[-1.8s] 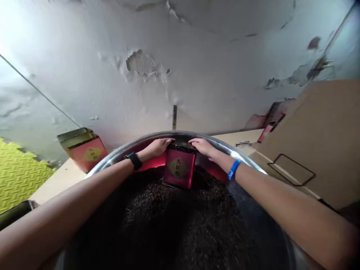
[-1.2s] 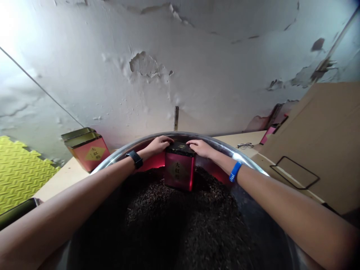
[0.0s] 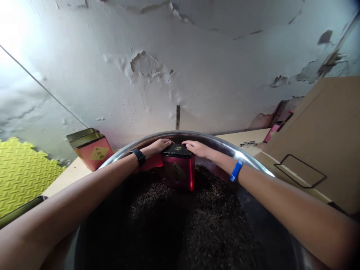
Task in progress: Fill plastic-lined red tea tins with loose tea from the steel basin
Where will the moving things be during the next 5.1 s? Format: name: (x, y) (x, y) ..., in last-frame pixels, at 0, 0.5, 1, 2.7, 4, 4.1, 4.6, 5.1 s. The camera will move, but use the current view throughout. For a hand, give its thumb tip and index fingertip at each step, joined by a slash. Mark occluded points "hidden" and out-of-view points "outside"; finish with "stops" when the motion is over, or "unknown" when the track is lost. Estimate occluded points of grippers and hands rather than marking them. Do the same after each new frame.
red tea tin with black lid: (179, 167) (179, 167) (178, 166) (279, 158) (258, 165) (258, 165) hidden hidden
red tea tin: (20, 212) (20, 212) (20, 212) (20, 212) outside outside outside outside
black tin lid with gold inside: (19, 208) (19, 208) (19, 208) (19, 208) outside (2, 240) outside (50, 117)
right hand: (187, 145)/(180, 144) (187, 144)/(180, 143) (184, 150)/(181, 145) (278, 151)/(277, 145) outside outside outside unknown

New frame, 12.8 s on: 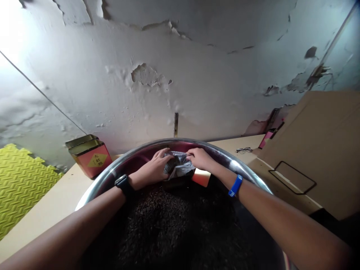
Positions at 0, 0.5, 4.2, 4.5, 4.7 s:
red tea tin: (179, 175) (178, 175) (181, 186) (180, 182) (180, 177)
clear plastic liner bag: (180, 164) (179, 161) (184, 181) (182, 176) (181, 171)
left hand: (171, 174)/(176, 157) (171, 167)/(171, 154) (174, 166)/(177, 168) (171, 164)/(173, 167) (170, 162)/(174, 160)

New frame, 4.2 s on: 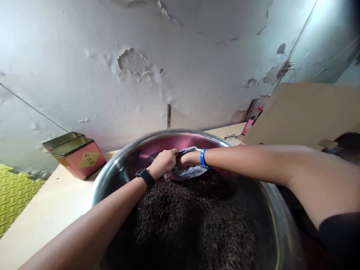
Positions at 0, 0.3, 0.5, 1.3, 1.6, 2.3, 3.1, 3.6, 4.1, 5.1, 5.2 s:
red tea tin: (186, 173) (184, 169) (183, 165) (186, 166) stops
clear plastic liner bag: (187, 167) (185, 163) (183, 159) stops
left hand: (177, 155)/(179, 157) (174, 153)/(175, 157) (172, 152)/(175, 150) (174, 155)/(176, 152) (176, 153)/(177, 153) (176, 149)/(175, 152) (177, 150)/(176, 151) (176, 149)/(175, 152) (176, 149)/(175, 153) (176, 149)/(174, 156) (176, 148)/(173, 155)

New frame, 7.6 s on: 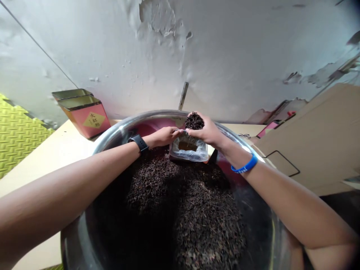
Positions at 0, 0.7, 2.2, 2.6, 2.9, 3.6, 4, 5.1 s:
handful of dark tea leaves: hidden hidden hidden hidden (154, 207) (188, 131) stops
right hand: (188, 130)/(189, 120) (190, 133)/(188, 123) (158, 206)/(149, 182) (158, 222)/(151, 183) (159, 221)/(146, 196) (184, 139)/(179, 127) stops

